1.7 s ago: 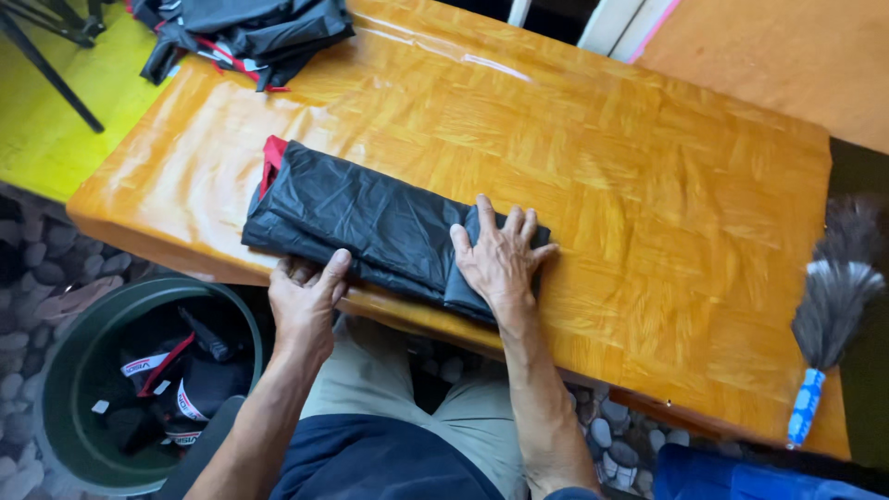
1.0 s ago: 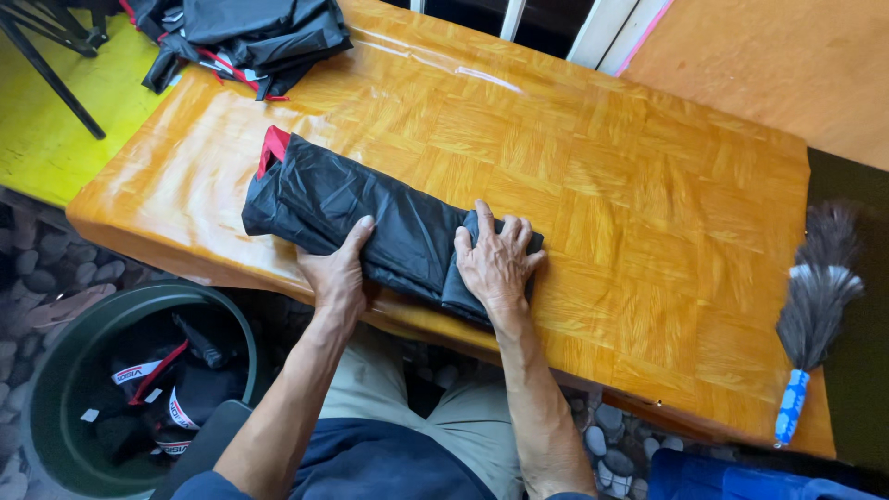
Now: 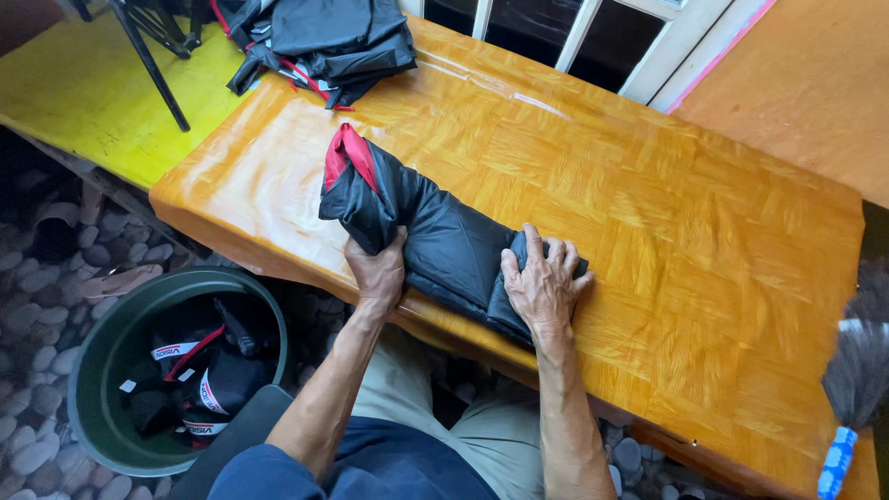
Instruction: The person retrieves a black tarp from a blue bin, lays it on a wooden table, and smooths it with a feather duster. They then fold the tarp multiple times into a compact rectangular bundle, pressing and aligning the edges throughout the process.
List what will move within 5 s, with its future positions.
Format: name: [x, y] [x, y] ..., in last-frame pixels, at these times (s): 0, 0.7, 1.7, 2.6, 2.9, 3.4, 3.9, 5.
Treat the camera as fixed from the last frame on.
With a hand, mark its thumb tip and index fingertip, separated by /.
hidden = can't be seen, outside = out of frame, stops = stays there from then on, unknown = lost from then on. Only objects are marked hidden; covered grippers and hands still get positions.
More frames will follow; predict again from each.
black folded tarp with red trim: [442, 243] [479, 266] [498, 268] [497, 273] stops
left hand: [405, 234]/[394, 234] [442, 270]/[446, 238] [520, 304]/[539, 246] [521, 263]/[519, 237] [514, 265]/[514, 232] [513, 249]/[518, 229] [514, 250]/[509, 250] [508, 259]/[504, 257]
right hand: [507, 262]/[528, 234] [512, 270]/[514, 223] [517, 282]/[533, 252] [536, 249]/[542, 227] [543, 249]/[542, 232] [549, 251]/[549, 232] [552, 252]/[554, 236] [507, 263]/[523, 250]

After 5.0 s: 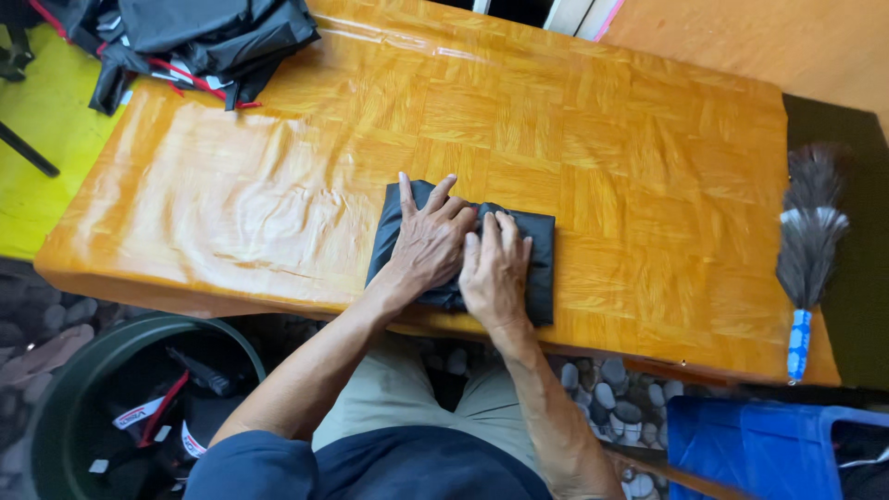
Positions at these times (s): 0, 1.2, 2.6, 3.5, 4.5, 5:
black folded tarp with red trim: [463, 256] [485, 261] [476, 261] [476, 265] [475, 264] [475, 258]
left hand: [474, 234]/[469, 232] [455, 224]/[441, 221] [471, 244]/[479, 226] [455, 236]/[428, 217] [490, 296]/[491, 242] [489, 305]/[494, 248]
right hand: [475, 238]/[486, 219] [464, 255]/[478, 216] [474, 252]/[502, 218] [462, 251]/[474, 259] [476, 264]/[504, 226] [558, 237]/[575, 229]

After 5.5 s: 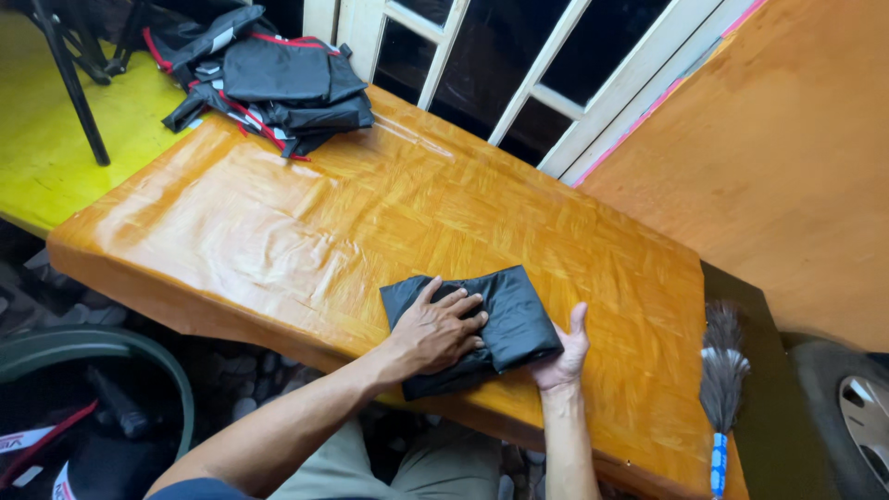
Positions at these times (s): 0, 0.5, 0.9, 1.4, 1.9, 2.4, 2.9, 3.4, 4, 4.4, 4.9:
black folded tarp with red trim: [475, 331] [461, 330] [441, 333] [425, 333] [429, 331] [443, 338] [496, 321] [499, 319] [524, 322] [520, 304] [489, 315]
left hand: [484, 350]/[489, 323] [473, 361]/[461, 317] [440, 346]/[444, 331] [408, 327]/[423, 314] [386, 309]/[380, 320] [438, 320]/[410, 316] [489, 359]/[469, 291] [490, 345]/[479, 304] [498, 326]/[486, 309] [502, 351]/[478, 320] [474, 316]/[458, 276]
right hand: [584, 313]/[525, 299] [517, 287]/[498, 282] [469, 299]/[459, 292] [429, 316]/[422, 306] [409, 328]/[406, 314] [453, 340]/[479, 307] [476, 362]/[525, 316] [470, 325]/[501, 306] [435, 294]/[469, 291] [434, 271]/[463, 283] [442, 247]/[450, 240]

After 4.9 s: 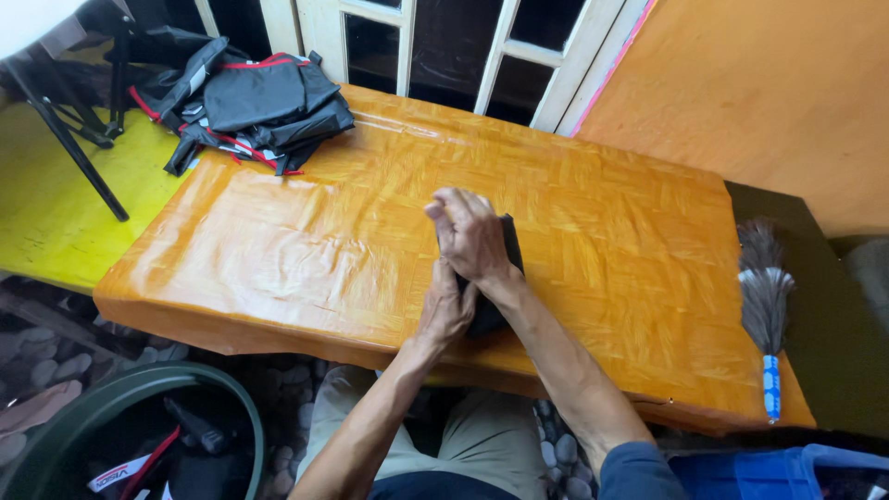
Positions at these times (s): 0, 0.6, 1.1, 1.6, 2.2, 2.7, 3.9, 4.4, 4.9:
black folded tarp with red trim: [492, 278] [473, 272] [474, 268] [494, 297] [497, 294] [491, 290] [512, 279] [513, 293] [512, 316]
left hand: [479, 282]/[458, 247] [460, 267]/[450, 229] [450, 280]/[439, 240] [491, 334]/[441, 266] [493, 321]/[458, 291] [486, 315]/[465, 299] [501, 309]/[475, 285] [503, 302]/[481, 289] [506, 285]/[481, 257]
right hand: [429, 220]/[437, 213] [529, 258]/[528, 254] [484, 299]/[490, 283] [497, 330]/[521, 281] [503, 315]/[549, 298] [451, 317]/[489, 278] [457, 294]/[479, 295] [455, 264]/[480, 262] [459, 221]/[486, 240]

